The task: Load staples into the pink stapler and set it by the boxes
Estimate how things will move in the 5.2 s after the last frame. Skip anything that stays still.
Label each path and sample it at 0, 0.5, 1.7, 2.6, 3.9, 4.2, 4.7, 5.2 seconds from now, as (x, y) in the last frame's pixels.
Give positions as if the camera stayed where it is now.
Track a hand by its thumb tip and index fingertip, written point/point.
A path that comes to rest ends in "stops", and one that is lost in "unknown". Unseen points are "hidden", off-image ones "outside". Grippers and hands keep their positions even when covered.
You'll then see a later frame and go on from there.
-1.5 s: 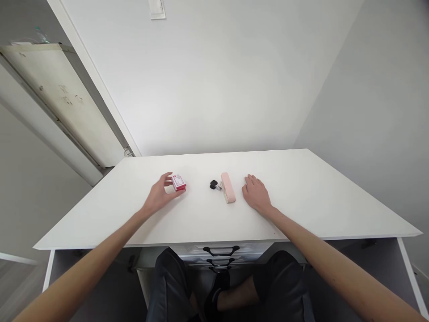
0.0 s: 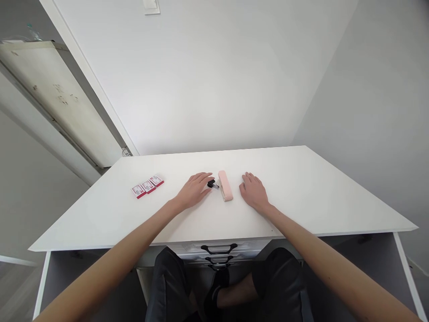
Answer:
pink stapler: (225, 185) (225, 185) (225, 185) (225, 185) (210, 188) stops
black binder clips: (212, 183) (200, 180) (122, 196) (128, 198) stops
left hand: (211, 189)/(215, 181) (200, 181)/(204, 180) (129, 196)/(122, 194) (133, 201)/(123, 191) (203, 193)/(205, 192) (204, 193)/(202, 194) (206, 197)/(201, 199) (207, 199)/(208, 198)
right hand: (244, 184)/(242, 177) (243, 183)/(242, 178) (244, 185)/(242, 179) (244, 185)/(242, 179) (208, 193)/(210, 189) (207, 194)/(208, 191) (207, 194)/(209, 191) (209, 191)/(209, 187)

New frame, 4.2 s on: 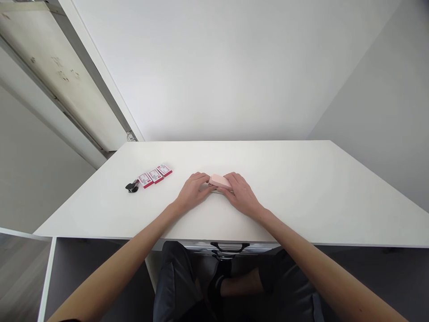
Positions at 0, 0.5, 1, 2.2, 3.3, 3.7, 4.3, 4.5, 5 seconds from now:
pink stapler: (221, 182) (221, 183) (224, 181) (224, 182) (222, 184) (222, 184) (220, 185) (219, 184) (209, 189)
left hand: (216, 186)/(214, 187) (219, 190)/(212, 192) (219, 193)/(220, 192) (217, 191)/(219, 191) (219, 193)/(221, 192) (215, 187)/(216, 189) (198, 169)/(196, 173) (201, 172)/(200, 174) (192, 168)/(194, 167)
right hand: (220, 187)/(221, 185) (221, 187)/(222, 185) (223, 185)/(222, 180) (222, 186)/(221, 180) (221, 189)/(221, 186) (221, 188)/(222, 186) (220, 189)/(219, 180) (220, 189)/(219, 181) (216, 198)/(213, 175)

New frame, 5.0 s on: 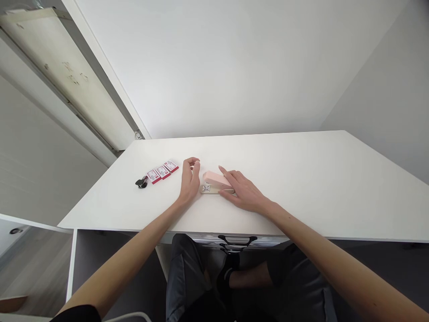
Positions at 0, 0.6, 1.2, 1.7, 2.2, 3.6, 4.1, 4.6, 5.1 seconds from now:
pink stapler: (215, 182) (210, 181) (187, 165) (187, 159) stops
red and white staple box: (172, 166) (172, 166) hidden hidden (169, 170) (225, 196) (230, 199) stops
left hand: (197, 162)/(199, 162) (208, 179)/(206, 174) (183, 165)/(183, 160) (189, 166)/(179, 150) (174, 173)/(163, 162) (229, 203)/(222, 192) (234, 206)/(229, 192) (213, 195)/(213, 186) (213, 192)/(215, 188)
right hand: (222, 192)/(218, 169) (234, 179)/(224, 175) (233, 182)/(224, 176) (233, 182)/(223, 177) (232, 183)/(225, 181) (242, 191)/(241, 189) (242, 192)/(241, 191) (232, 196)/(230, 194) (233, 203)/(232, 197)

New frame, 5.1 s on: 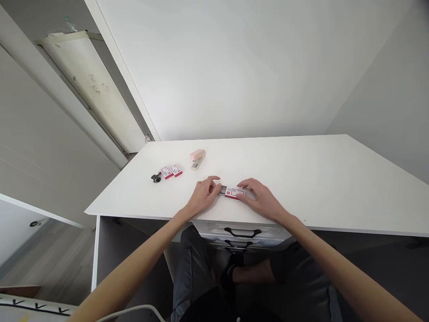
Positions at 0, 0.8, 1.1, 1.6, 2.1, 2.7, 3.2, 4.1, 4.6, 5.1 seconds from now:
red and white staple box: (235, 192) (227, 193) (179, 183) (164, 182) stops
left hand: (220, 184)/(221, 181) (226, 197)/(224, 188) (179, 187)/(175, 176) (187, 199)/(176, 204) (194, 195)/(178, 199) (190, 193)/(176, 199) (187, 187)/(170, 198) (186, 191)/(172, 198) stops
right hand: (238, 194)/(237, 189) (251, 179)/(247, 182) (250, 182)/(247, 186) (249, 184)/(247, 189) (249, 189)/(264, 197) (249, 193)/(266, 199) (248, 194)/(266, 201) (247, 197)/(262, 202) (246, 199)/(259, 205) (247, 199)/(258, 208)

